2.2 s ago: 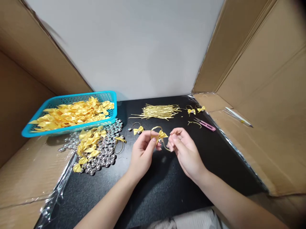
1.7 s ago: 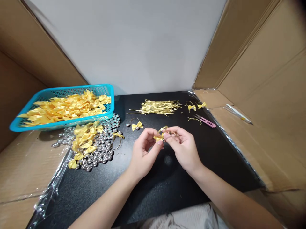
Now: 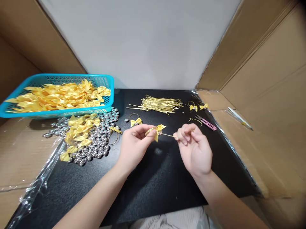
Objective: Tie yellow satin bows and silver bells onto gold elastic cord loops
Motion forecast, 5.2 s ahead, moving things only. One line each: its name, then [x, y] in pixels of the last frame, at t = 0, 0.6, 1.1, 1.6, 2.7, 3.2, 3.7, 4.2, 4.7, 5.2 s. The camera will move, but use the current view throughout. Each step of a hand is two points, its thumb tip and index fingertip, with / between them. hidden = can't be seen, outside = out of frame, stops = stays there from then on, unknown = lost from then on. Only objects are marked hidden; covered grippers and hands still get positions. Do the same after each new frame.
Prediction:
yellow satin bow with silver bell on gold cord loop: [158, 131] [150, 127] [155, 70] [169, 76] [132, 113] [134, 119] [129, 125] [134, 127] [145, 133] [147, 135]
left hand: [158, 131]/[157, 130] [151, 126]/[150, 127] [143, 77]/[151, 78] [159, 74]/[166, 79] [131, 111]/[129, 117] [131, 121]/[129, 120] [129, 127]/[123, 124] [134, 128]/[129, 127] [143, 134]/[142, 135] [144, 136]/[144, 136]
right hand: [188, 132]/[185, 133] [192, 125]/[190, 124] [168, 137]/[168, 126] [152, 90]/[156, 83] [187, 130]/[187, 125] [173, 133]/[175, 135] [163, 136]/[169, 139] [174, 132]/[175, 136] [182, 128]/[183, 133] [182, 124]/[182, 130]

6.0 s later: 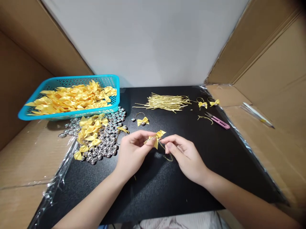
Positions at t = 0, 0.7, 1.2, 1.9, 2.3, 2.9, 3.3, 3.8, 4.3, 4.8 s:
yellow satin bow with silver bell on gold cord loop: [158, 137] [166, 140] [162, 142] [157, 136] [158, 138] [162, 147] [163, 150] [164, 153] stops
left hand: [157, 138]/[157, 136] [163, 144]/[159, 135] [163, 143]/[158, 133] [154, 135]/[148, 128] [156, 137]/[150, 130] [163, 150]/[157, 142] [164, 153]/[159, 145] [161, 153]/[155, 145] [162, 156]/[157, 147] [161, 158]/[156, 148]
right hand: [166, 143]/[161, 145] [166, 144]/[174, 143] [160, 147]/[169, 145] [162, 149]/[160, 148] [162, 147]/[162, 153] [167, 143]/[165, 147] [167, 141]/[166, 145] [166, 143]/[165, 148] [166, 145]/[165, 149] [166, 146]/[166, 149]

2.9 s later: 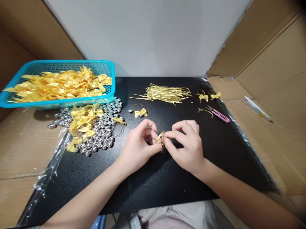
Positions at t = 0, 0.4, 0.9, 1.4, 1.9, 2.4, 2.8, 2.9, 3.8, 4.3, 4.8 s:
yellow satin bow with silver bell on gold cord loop: [161, 139] [162, 142] [163, 145] stops
left hand: [162, 143]/[156, 133] [162, 145]/[158, 137] [160, 145]/[154, 137] [161, 148]/[155, 139] [159, 150]/[155, 140] [161, 149]/[153, 136] [161, 150]/[154, 141] [161, 151]/[155, 142] [159, 151]/[153, 142] [160, 152]/[152, 143] [159, 148]/[154, 142]
right hand: [166, 135]/[164, 139] [166, 133]/[165, 138] [165, 135]/[164, 140] [165, 137]/[164, 141] [165, 138]/[165, 141] [168, 149]/[170, 154] [166, 142]/[165, 148] [166, 141]/[166, 146] [168, 140]/[168, 145] [168, 139]/[169, 145] [166, 142]/[169, 148]

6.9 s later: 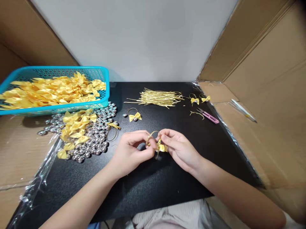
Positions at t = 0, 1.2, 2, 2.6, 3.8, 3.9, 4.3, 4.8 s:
yellow satin bow with silver bell on gold cord loop: [161, 146] [160, 143] [155, 142] [150, 137] [151, 136] [151, 136] [153, 137] [148, 133]
left hand: [153, 147]/[155, 153] [152, 145]/[154, 148] [152, 145]/[149, 145] [147, 138]/[139, 138] [147, 137]/[138, 141] [147, 137]/[138, 141] [149, 138]/[140, 142] [142, 134]/[137, 138]
right hand: [159, 136]/[160, 137] [176, 119]/[176, 123] [162, 140]/[160, 143] [173, 133]/[179, 141] [165, 135]/[161, 133] [165, 134]/[158, 132] [160, 139]/[160, 142] [166, 137]/[172, 146]

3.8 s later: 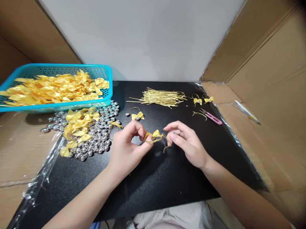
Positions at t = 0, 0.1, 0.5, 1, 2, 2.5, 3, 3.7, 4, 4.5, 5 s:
yellow satin bow with silver bell on gold cord loop: [155, 135] [155, 135] [157, 136] [151, 133] [155, 142] [156, 142] [157, 143] [158, 144] stops
left hand: [150, 137]/[141, 140] [150, 137]/[142, 141] [152, 138]/[143, 141] [145, 134]/[140, 138] [152, 142]/[159, 145] [153, 142]/[160, 143] [154, 142]/[160, 144] [153, 144]/[161, 147] [154, 142]/[161, 146] [158, 143]/[159, 145] [153, 139]/[155, 142]
right hand: [169, 135]/[165, 133] [168, 134]/[161, 132] [164, 139]/[163, 142] [171, 137]/[176, 146] [180, 122]/[180, 121] [166, 141]/[164, 144] [165, 143]/[165, 147] [169, 138]/[170, 144] [164, 142]/[166, 147] [165, 139]/[167, 144] [166, 139]/[167, 145]

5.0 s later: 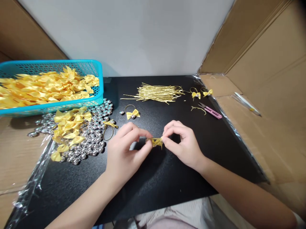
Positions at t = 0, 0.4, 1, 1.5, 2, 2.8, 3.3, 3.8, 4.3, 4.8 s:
left hand: [148, 138]/[152, 142] [154, 141]/[158, 140] [154, 139]/[153, 145] [154, 140]/[153, 144] [153, 137]/[152, 142] [155, 142]/[154, 149] [153, 142]/[154, 149] [154, 142]/[155, 149] [154, 142]/[159, 141] [154, 140]/[153, 145]
right hand: [163, 137]/[164, 144] [162, 139]/[163, 145] [160, 141]/[160, 147] [159, 141]/[159, 145] [159, 139]/[159, 144] [159, 141]/[160, 145] stops

